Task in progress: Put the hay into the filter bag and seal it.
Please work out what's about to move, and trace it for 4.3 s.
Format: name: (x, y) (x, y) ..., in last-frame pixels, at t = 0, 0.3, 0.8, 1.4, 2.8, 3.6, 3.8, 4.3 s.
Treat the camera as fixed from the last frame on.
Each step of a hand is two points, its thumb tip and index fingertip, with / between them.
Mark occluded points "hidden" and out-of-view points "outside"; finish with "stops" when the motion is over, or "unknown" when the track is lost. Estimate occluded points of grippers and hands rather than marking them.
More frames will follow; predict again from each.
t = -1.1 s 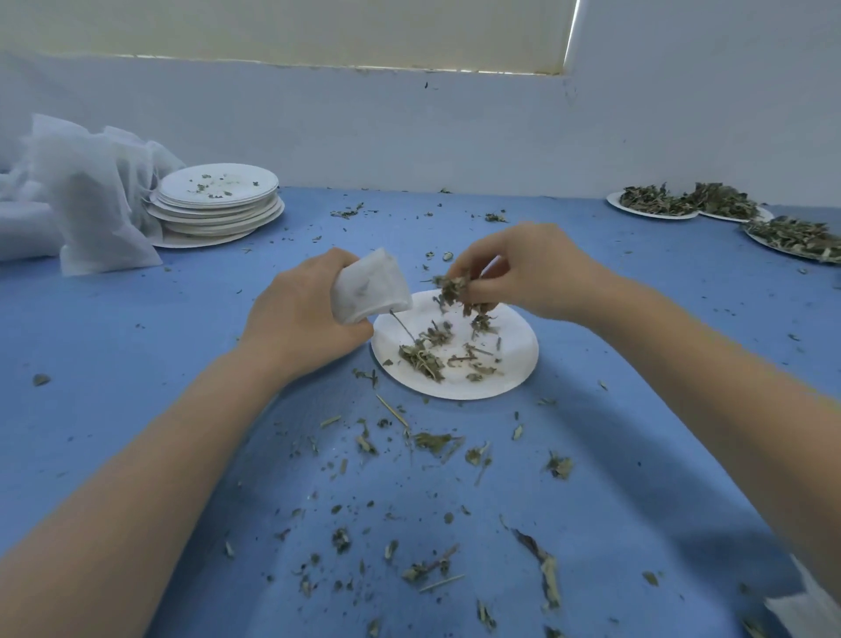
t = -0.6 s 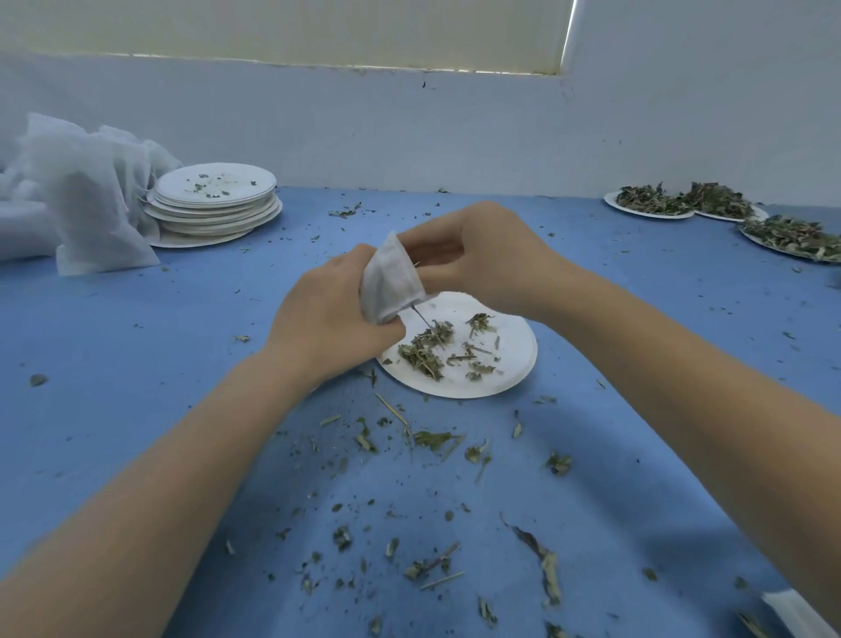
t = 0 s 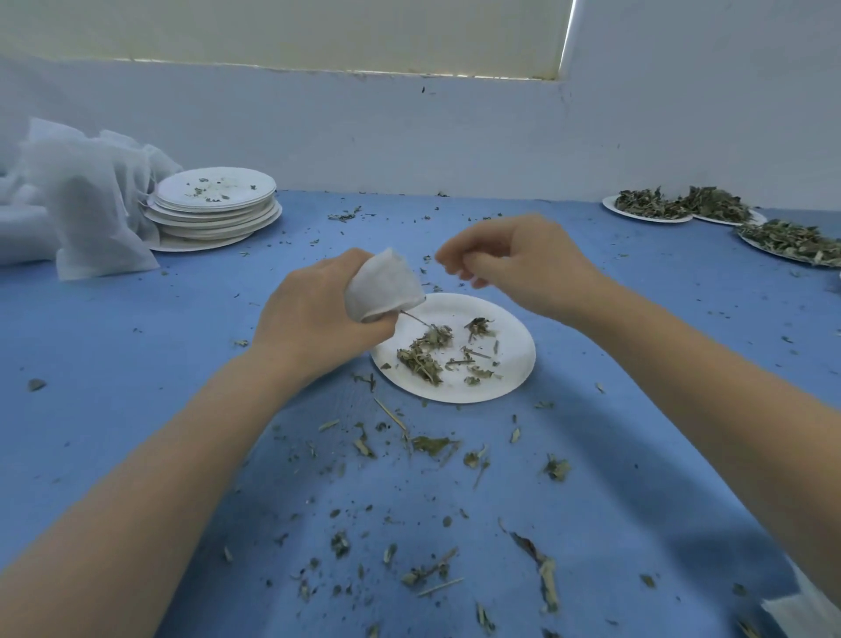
white filter bag: (381, 288) (374, 284) (360, 271) (375, 285) (391, 283) (374, 293) (356, 285) (142, 199)
white paper plate: (453, 347) (453, 347) (453, 347) (453, 347) (453, 347) (451, 348) (446, 347) (302, 219)
small clump of dried hay: (434, 354) (434, 354) (447, 363) (455, 355) hidden hidden hidden hidden
left hand: (395, 307)/(382, 267) (391, 304)/(373, 274) (383, 292)/(353, 267) (390, 305)/(375, 267) (423, 313)/(403, 271) (404, 314)/(369, 291) (390, 301)/(345, 301) (181, 206)/(156, 209)
right hand: (468, 256)/(432, 258) (468, 318)/(432, 321) (432, 352)/(405, 361) (438, 363)/(429, 349) (424, 267)/(390, 273) (428, 394)/(484, 319) (416, 399)/(492, 299) (255, 272)/(362, 198)

